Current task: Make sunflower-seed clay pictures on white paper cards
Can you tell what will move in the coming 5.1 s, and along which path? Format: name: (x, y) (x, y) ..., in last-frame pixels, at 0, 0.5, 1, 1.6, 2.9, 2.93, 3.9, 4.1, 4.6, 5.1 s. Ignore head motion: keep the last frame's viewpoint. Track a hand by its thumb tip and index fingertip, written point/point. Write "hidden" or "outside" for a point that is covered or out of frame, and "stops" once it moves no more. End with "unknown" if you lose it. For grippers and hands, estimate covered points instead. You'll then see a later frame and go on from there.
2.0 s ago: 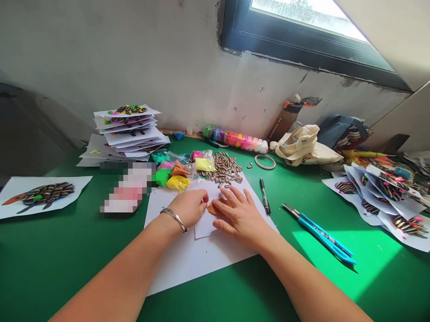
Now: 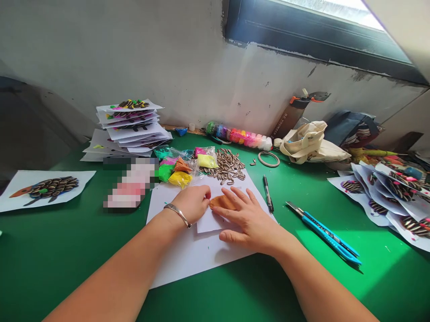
right hand: (221, 238)/(213, 209) (218, 239)/(212, 209) (223, 240)/(214, 211) (230, 236)/(221, 216) (240, 228)/(229, 210) (240, 227)/(229, 208) (243, 226)/(233, 211) (243, 226)/(234, 212) (244, 224)/(234, 209) (247, 222)/(238, 207)

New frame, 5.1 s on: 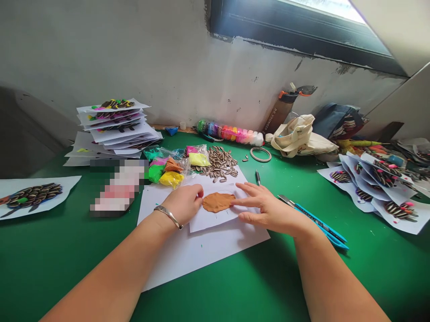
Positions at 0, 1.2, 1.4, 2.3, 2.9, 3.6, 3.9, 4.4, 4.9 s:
left hand: (199, 198)/(202, 200) (199, 199)/(202, 200) (198, 198)/(201, 200) (206, 198)/(208, 202) (211, 209)/(207, 208) (210, 210)/(207, 206) (209, 209)/(208, 205) stops
right hand: (239, 218)/(231, 204) (231, 210)/(226, 194) (233, 202)/(227, 194) (221, 224)/(210, 212) (219, 222)/(212, 206) (218, 224)/(212, 198) (216, 221)/(212, 198) (218, 220)/(214, 197) (216, 218)/(215, 195)

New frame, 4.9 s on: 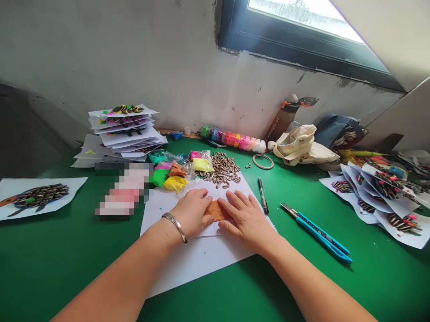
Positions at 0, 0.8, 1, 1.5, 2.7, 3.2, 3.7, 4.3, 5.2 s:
right hand: (219, 224)/(218, 201) (219, 219)/(218, 198) (215, 219)/(215, 202) (218, 218)/(217, 202) (222, 213)/(221, 204) (221, 217)/(220, 203) (215, 219)/(216, 200) (224, 219)/(223, 197) (223, 222)/(223, 203)

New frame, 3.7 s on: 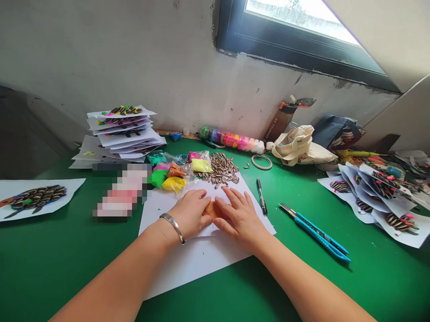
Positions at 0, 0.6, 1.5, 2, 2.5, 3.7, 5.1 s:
right hand: (214, 220)/(215, 201) (223, 219)/(222, 198) (223, 222)/(223, 203) (230, 222)/(224, 206) (233, 218)/(227, 204) (236, 216)/(229, 209) (231, 217)/(226, 201)

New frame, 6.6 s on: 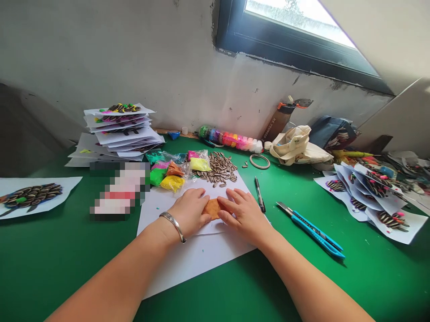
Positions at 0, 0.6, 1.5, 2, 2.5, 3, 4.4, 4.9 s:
small white paper card: (215, 223) (215, 223) (207, 221) stops
left hand: (211, 216)/(209, 208) (207, 206)/(209, 209) (202, 203)/(208, 209) (199, 205)/(204, 210) (198, 203)/(203, 209) (194, 203)/(203, 206) stops
right hand: (221, 213)/(218, 202) (226, 209)/(219, 196) (218, 234)/(209, 223) (217, 231)/(210, 221) (206, 234)/(203, 206) (201, 229)/(202, 205) (207, 219)/(207, 201) (218, 214)/(216, 195)

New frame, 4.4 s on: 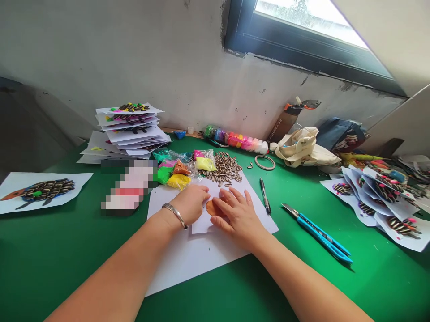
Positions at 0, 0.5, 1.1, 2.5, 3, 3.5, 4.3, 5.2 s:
brown clay piece: (213, 207) (220, 207) (222, 208) (224, 207) (224, 207) (224, 207) (224, 207) (229, 207)
small white paper card: (209, 220) (209, 220) (209, 220) (226, 219) (227, 219) (227, 220) (227, 221) (232, 220)
left hand: (200, 202)/(208, 207) (201, 203)/(207, 210) (202, 203)/(207, 210) (218, 219)/(212, 212) (219, 220)/(213, 212) (219, 218)/(214, 212) (223, 217)/(215, 209) (232, 222)/(234, 203)
right hand: (213, 218)/(212, 200) (224, 214)/(222, 195) (232, 206)/(228, 191) (234, 230)/(233, 200) (236, 225)/(235, 199) (236, 225)/(234, 198) (237, 222)/(235, 199) (238, 219)/(234, 199)

